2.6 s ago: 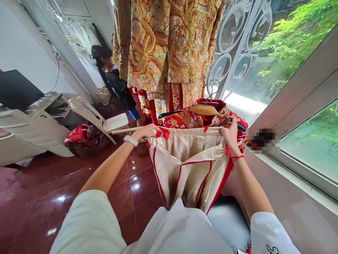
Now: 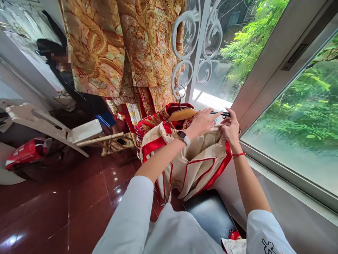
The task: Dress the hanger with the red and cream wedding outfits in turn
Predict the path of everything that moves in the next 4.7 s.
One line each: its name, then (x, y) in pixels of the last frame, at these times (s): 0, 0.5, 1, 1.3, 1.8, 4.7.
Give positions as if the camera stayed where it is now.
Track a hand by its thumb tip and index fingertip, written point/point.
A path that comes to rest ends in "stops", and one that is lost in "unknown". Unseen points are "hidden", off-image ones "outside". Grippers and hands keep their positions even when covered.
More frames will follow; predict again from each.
cream skirt with red trim: (187, 159) (185, 157) (177, 152) (168, 152) (161, 152) (166, 154)
wooden hanger with black arms: (183, 114) (180, 116) (174, 115) stops
left hand: (215, 121)/(222, 113) (209, 125)/(222, 118) (204, 125)/(209, 123) (200, 124)/(204, 126) (204, 122)/(205, 121) (131, 126)/(127, 128)
right hand: (222, 129)/(224, 111) (226, 125)/(223, 105) (210, 115)/(206, 96) (213, 137)/(217, 131) (201, 112)/(208, 120) (215, 133)/(210, 124)

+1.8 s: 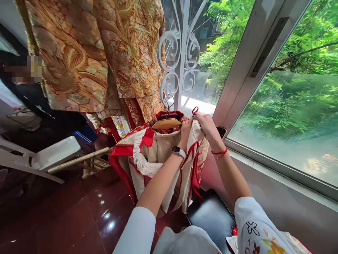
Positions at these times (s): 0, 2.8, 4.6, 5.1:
cream skirt with red trim: (158, 162) (163, 163) (170, 159) (172, 161)
left hand: (195, 126)/(196, 125) (122, 140)/(118, 143) (181, 196)/(181, 193) (180, 203)/(182, 200)
right hand: (193, 118)/(200, 125) (207, 135)/(201, 127) (178, 197)/(177, 185) (181, 195)/(182, 198)

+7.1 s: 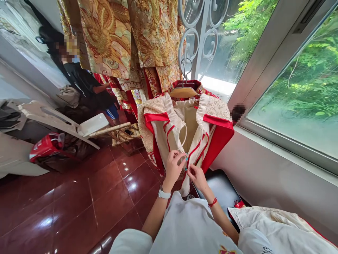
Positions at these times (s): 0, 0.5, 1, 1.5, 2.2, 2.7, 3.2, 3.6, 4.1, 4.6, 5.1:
left hand: (184, 158)/(187, 154) (185, 148)/(186, 150) (185, 111)/(186, 112) (181, 132)/(181, 130) (186, 189)/(188, 189) (164, 94)/(158, 102) (166, 104)/(164, 109) (166, 104)/(165, 102) stops
right hand: (186, 170)/(191, 174) (186, 170)/(190, 174) (185, 161)/(189, 165) (184, 168)/(188, 173) (191, 139)/(189, 135) (198, 107)/(205, 94) (217, 81)/(209, 81) (218, 76)/(210, 79) (229, 107)/(227, 92) (228, 104)/(221, 98) (203, 89)/(207, 93)

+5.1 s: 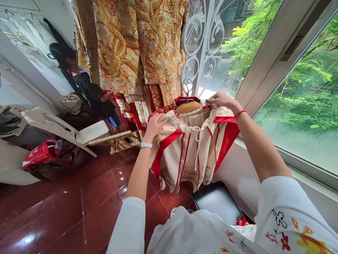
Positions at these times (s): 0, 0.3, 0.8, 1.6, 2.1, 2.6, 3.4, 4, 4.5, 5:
left hand: (168, 120)/(167, 115) (167, 119)/(165, 115) (157, 119)/(159, 120) (178, 138)/(177, 135) (195, 155)/(194, 158) (195, 150)/(193, 148) (191, 177)/(191, 188) (187, 173)/(190, 179) (192, 182)/(192, 192) (181, 196)/(177, 213)
right hand: (202, 104)/(207, 108) (204, 101)/(209, 108) (219, 110)/(216, 107) (219, 108)/(217, 112) (220, 111)/(215, 113) (220, 112)/(215, 114) (181, 122)/(180, 128) (182, 135)/(188, 138) (181, 135)/(189, 139) (180, 123)/(183, 127)

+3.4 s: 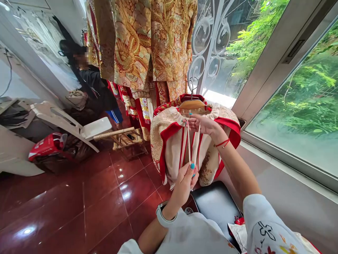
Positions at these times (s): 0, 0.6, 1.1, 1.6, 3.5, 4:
left hand: (196, 163)/(194, 176) (190, 164)/(192, 172) (195, 173)/(194, 183) (186, 180)/(181, 197) (192, 135)/(190, 142) (191, 135)/(192, 144)
right hand: (186, 117)/(185, 122) (187, 130)/(192, 133) (186, 129)/(193, 134) (185, 118)/(188, 122) (191, 133)/(187, 127) (190, 128)/(188, 127)

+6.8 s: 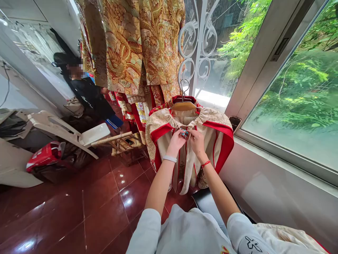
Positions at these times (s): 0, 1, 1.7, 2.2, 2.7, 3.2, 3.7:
left hand: (186, 130)/(181, 131) (185, 136)/(182, 134) (170, 176)/(170, 173) (182, 132)/(180, 138) (175, 130)/(173, 135) (179, 120)/(177, 126) (177, 127)/(178, 123)
right hand: (191, 134)/(184, 133) (191, 136)/(185, 134) (191, 136)/(187, 134) (201, 131)/(197, 133) (204, 126)/(204, 125) (206, 118)/(207, 117) (202, 129)/(199, 129)

